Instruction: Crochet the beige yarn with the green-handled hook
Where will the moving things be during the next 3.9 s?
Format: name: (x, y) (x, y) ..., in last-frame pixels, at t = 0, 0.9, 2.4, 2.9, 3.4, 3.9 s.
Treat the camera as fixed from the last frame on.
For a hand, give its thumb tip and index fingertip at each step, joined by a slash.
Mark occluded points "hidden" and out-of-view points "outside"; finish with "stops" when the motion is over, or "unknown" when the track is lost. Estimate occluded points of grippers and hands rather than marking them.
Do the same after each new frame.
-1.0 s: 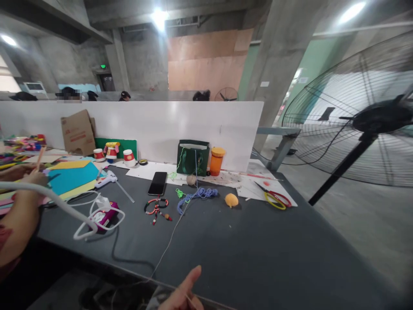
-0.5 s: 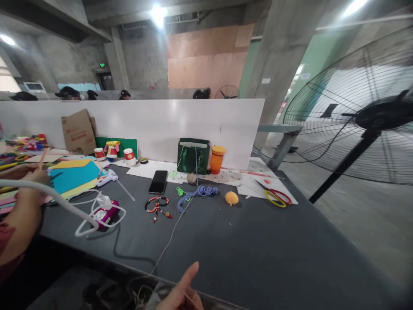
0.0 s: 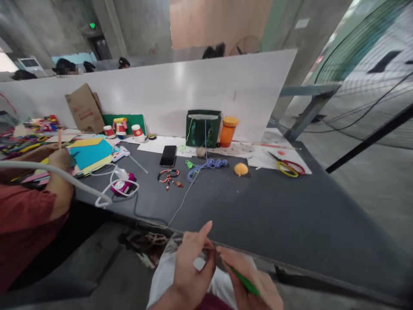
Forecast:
green-handled crochet hook: hidden (265, 244) (275, 232) (258, 220) (256, 224) (245, 224)
beige yarn with crocheted chain: (209, 250) (226, 230) (237, 228) (235, 234) (227, 226) (221, 227)
left hand: (210, 252)/(209, 224) (233, 228)/(228, 202) (237, 225)/(230, 201) (238, 233)/(235, 207) (231, 220)/(223, 197) (227, 216)/(217, 192)

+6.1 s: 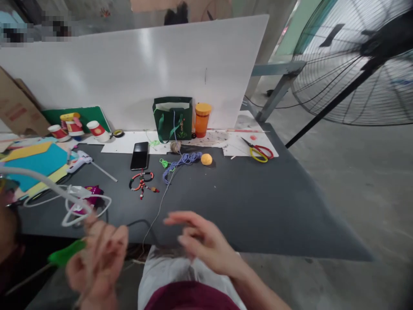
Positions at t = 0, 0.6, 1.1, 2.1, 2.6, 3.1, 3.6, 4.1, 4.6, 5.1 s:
green-handled crochet hook: (66, 254) (114, 238) (156, 239) (168, 228) (177, 227) (152, 235) (160, 214) (145, 198) (205, 216) (226, 244)
beige yarn with crocheted chain: (90, 276) (114, 260) (149, 250) (158, 237) (160, 242) (153, 252) (166, 240) (148, 214) (189, 225) (204, 247)
left hand: (101, 243)/(96, 209) (105, 240)/(102, 213) (147, 238)/(141, 214) (158, 224)/(154, 210) (161, 223)/(161, 208) (137, 225)/(135, 203) (149, 213)/(144, 194) (139, 193)/(137, 179) (189, 213)/(184, 194) (207, 240)/(193, 203)
right hand: (176, 252)/(165, 232) (185, 169)/(184, 165) unknown

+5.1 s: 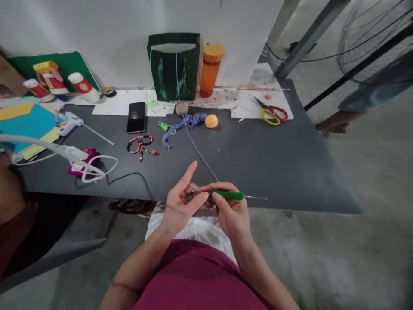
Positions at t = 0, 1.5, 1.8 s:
green-handled crochet hook: (228, 195) (234, 181) (239, 188)
left hand: (209, 193)/(195, 161) (202, 195)/(197, 168) (202, 195)/(196, 169)
right hand: (211, 194)/(211, 189) (223, 183)/(222, 186) (221, 190)/(221, 190)

